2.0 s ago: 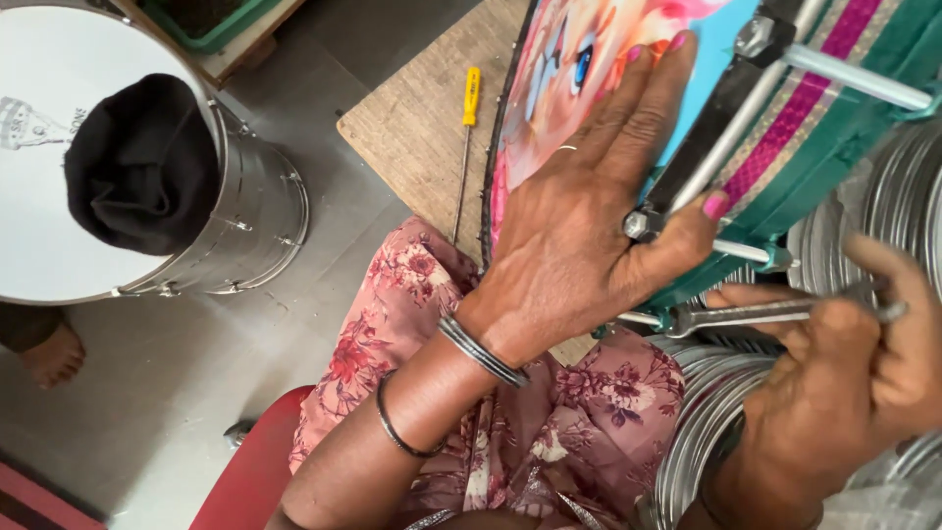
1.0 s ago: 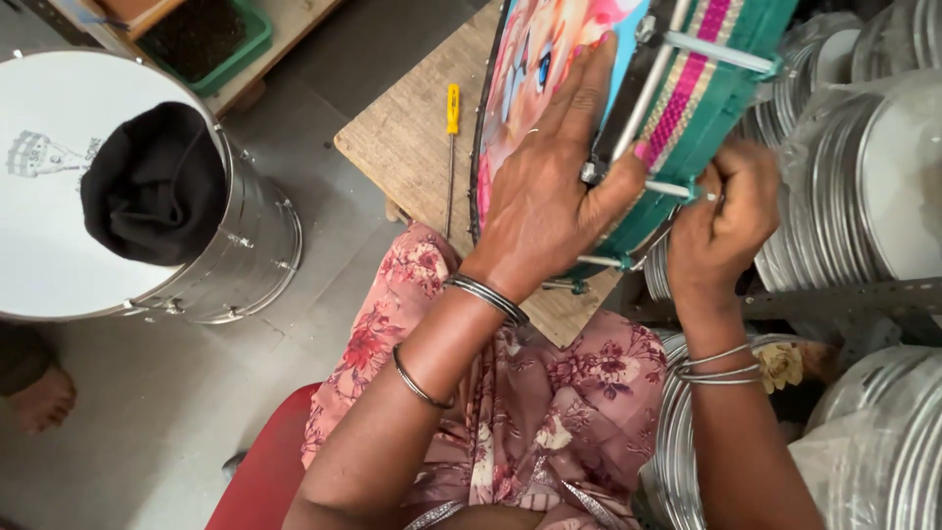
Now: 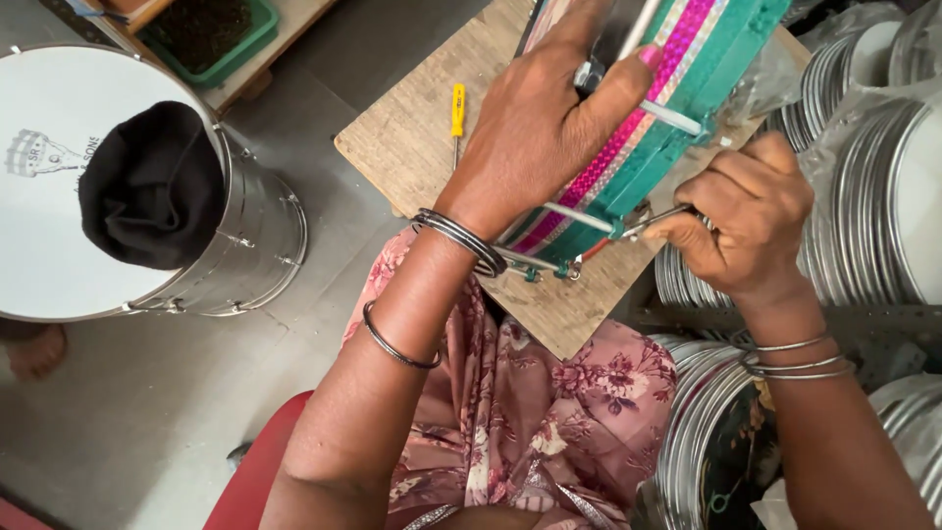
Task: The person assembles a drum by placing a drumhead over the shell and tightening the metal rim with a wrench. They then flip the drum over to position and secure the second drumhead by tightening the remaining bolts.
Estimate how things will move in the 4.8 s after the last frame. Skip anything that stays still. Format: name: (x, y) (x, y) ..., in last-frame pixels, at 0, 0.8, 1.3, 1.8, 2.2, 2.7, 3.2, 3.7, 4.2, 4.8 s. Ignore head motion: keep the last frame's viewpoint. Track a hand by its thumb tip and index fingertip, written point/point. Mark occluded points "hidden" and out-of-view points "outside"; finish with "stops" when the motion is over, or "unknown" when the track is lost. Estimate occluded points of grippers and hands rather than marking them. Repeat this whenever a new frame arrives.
green drum with lion picture: (626, 96) (626, 91) (635, 78) (638, 66) (635, 62) (635, 57) (634, 57) (630, 67) (620, 67) (634, 57)
silver open-ended wrench: (670, 216) (790, 146) (685, 304) (650, 299) (636, 287) (627, 288) (659, 249) (683, 240) hidden hidden
left hand: (643, 70)/outside (643, 46)/outside (671, 16)/outside outside outside outside outside outside (718, 14)/outside outside
right hand: (638, 230)/(687, 199) (791, 169)/(798, 164) (690, 333)/(685, 302) (642, 313)/(640, 288) (631, 301)/(628, 274) (616, 307)/(624, 292) (717, 212)/(719, 200) (764, 183)/(757, 159) (611, 142)/(605, 136) (621, 243)/(610, 260)

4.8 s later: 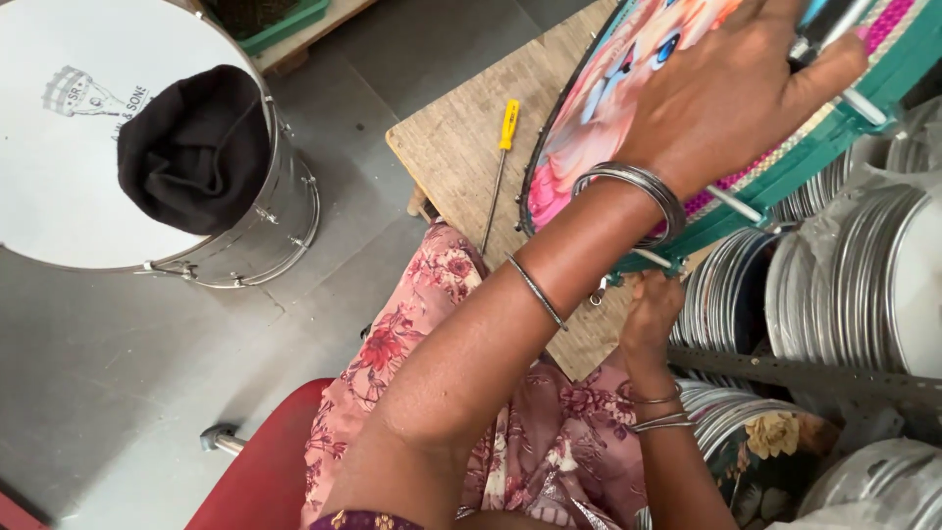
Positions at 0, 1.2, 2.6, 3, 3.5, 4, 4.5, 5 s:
green drum with lion picture: (721, 96) (716, 95) (747, 100) (752, 106) (739, 117) (729, 115) (757, 95) (786, 94)
silver open-ended wrench: hidden (663, 321) (691, 271) (662, 270) (638, 270) (645, 274) (636, 281) (628, 287)
left hand: (854, 60)/outside (836, 55)/outside (808, 98)/(762, 31) (802, 121)/(757, 37) (794, 86)/(758, 7) (787, 91)/(746, 6) (786, 99)/(748, 0) (785, 99)/(760, 2)
right hand: (655, 268)/(640, 283) (637, 364)/(650, 346) (770, 193)/(768, 171) (670, 199)/(669, 188) (662, 207)/(662, 196) (645, 258)/(652, 217) (648, 258)/(634, 220) (617, 288)/(595, 280)

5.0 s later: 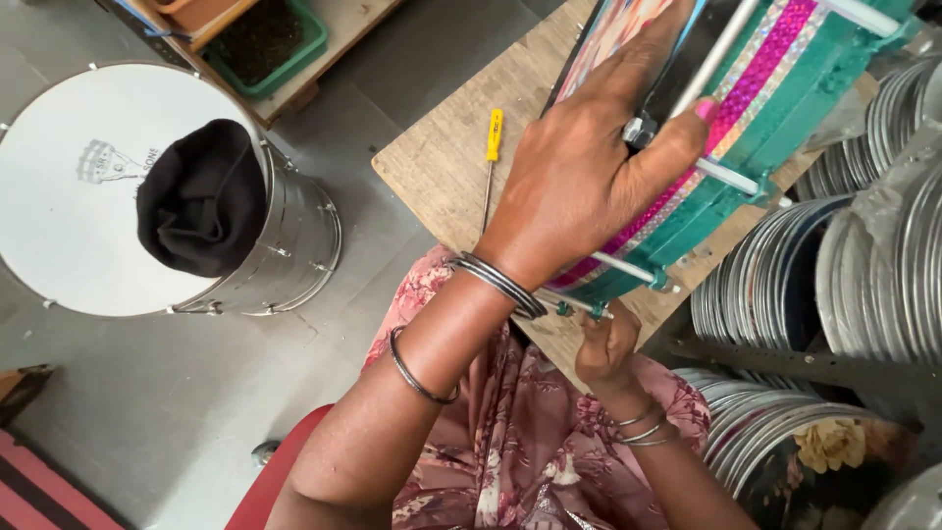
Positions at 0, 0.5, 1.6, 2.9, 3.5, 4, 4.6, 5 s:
green drum with lion picture: (699, 118) (687, 131) (642, 213) (642, 213) (663, 141) (660, 148) (667, 234) (701, 256)
silver open-ended wrench: (599, 315) (591, 322) (585, 360) (621, 357) (598, 313) (591, 340) (670, 393) (679, 405)
right hand: (595, 313)/(578, 302) (599, 328)/(568, 366) (585, 356)/(572, 400) (631, 348)/(605, 373) (586, 316)/(586, 295) (581, 334)/(575, 331) (638, 409)/(637, 386) (649, 422)/(648, 393)

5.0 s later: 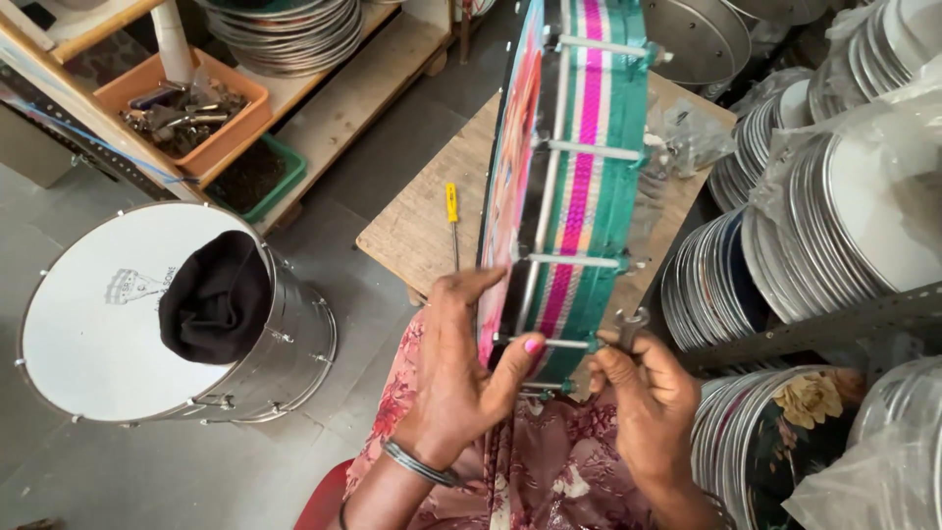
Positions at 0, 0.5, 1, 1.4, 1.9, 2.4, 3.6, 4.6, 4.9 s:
green drum with lion picture: (562, 184) (574, 185) (551, 207) (519, 205) (520, 195) (532, 183) (573, 156) (555, 145) (550, 144)
silver open-ended wrench: (626, 336) (631, 342) (691, 361) (666, 361) (663, 386) (686, 314) (717, 310) (701, 320) (684, 310)
left hand: (539, 335)/(498, 275) (563, 292)/(562, 267) (566, 297)/(564, 276) (569, 300)/(567, 278) (571, 309)/(574, 272) (577, 300)/(576, 267) (595, 207)/(589, 189) (599, 181)/(601, 132) (599, 175)/(604, 125)
right hand: (607, 356)/(601, 334) (636, 364)/(628, 328) (684, 366)/(699, 348) (656, 365)/(666, 342) (602, 399)/(643, 380) (739, 278)/(725, 323) (776, 221)/(774, 301) (690, 327)/(708, 313) (676, 315)/(691, 299)

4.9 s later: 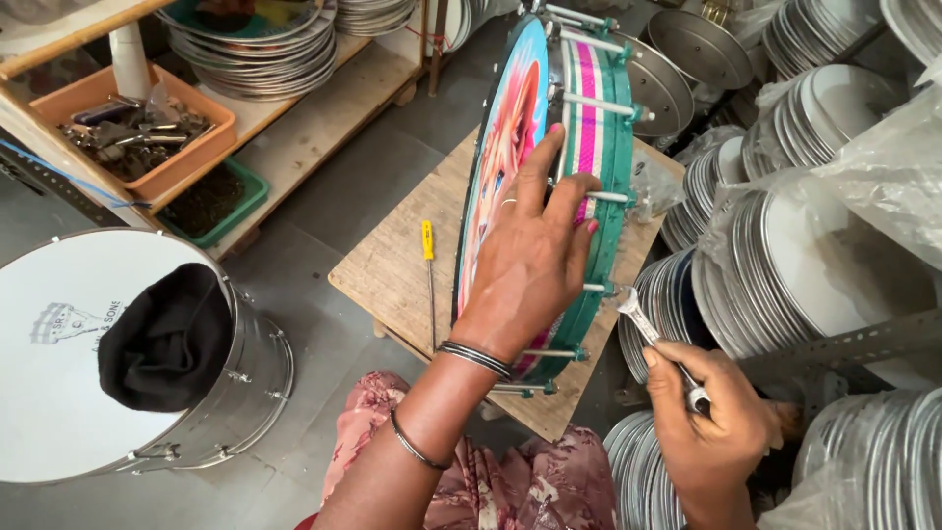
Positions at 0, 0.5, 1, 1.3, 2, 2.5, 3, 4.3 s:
green drum with lion picture: (545, 199) (539, 200) (536, 204) (543, 214) (542, 222) (527, 211) (536, 192) (525, 244)
silver open-ended wrench: (662, 350) (635, 347) (646, 348) (648, 352) (641, 363) (662, 332) (637, 286) hidden
left hand: (586, 226)/(592, 184) (583, 224)/(590, 180) (575, 225)/(589, 182) (580, 223)/(598, 185) (587, 244)/(601, 200) (590, 236)/(593, 189) (582, 260)/(590, 213) (592, 268)/(593, 230)
right hand: (655, 354)/(668, 340) (613, 363)/(624, 352) (650, 355)/(651, 338) (642, 356)/(642, 340) (640, 379)/(634, 371) (686, 320)/(665, 331) (659, 184)/(658, 169) (620, 319)/(603, 317)

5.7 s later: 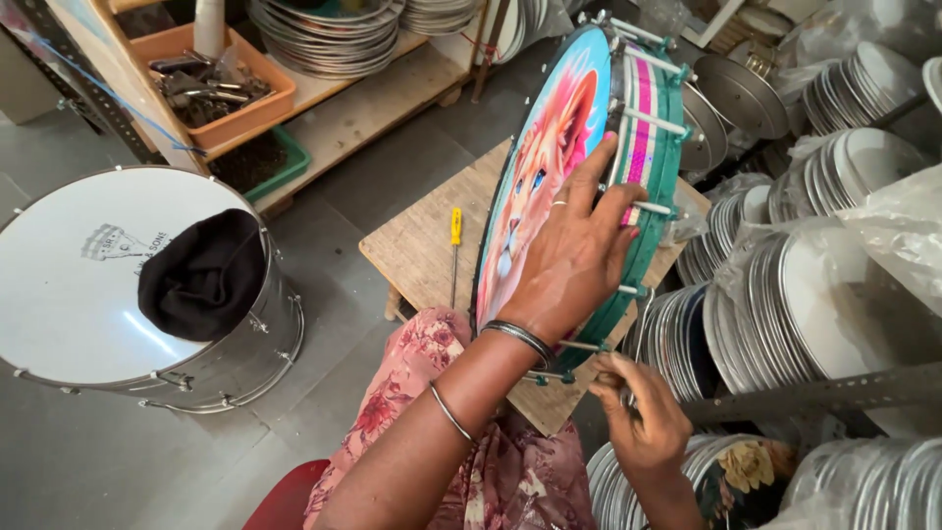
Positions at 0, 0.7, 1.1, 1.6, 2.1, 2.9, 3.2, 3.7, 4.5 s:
green drum with lion picture: (577, 203) (571, 185) (573, 186) (584, 193) (585, 199) (577, 190) (580, 190) (596, 180) (587, 209)
silver open-ended wrench: (636, 353) (639, 352) (678, 340) (725, 370) (720, 334) (675, 342) (673, 336) (705, 282) (694, 265)
right hand: (599, 386)/(616, 356) (640, 330)/(630, 294) (688, 291)/(664, 273) (797, 371)/(777, 345) (805, 328)/(771, 317) (698, 349)/(671, 332) (706, 326)/(673, 320) (739, 215)/(712, 233) (762, 192)/(742, 203)

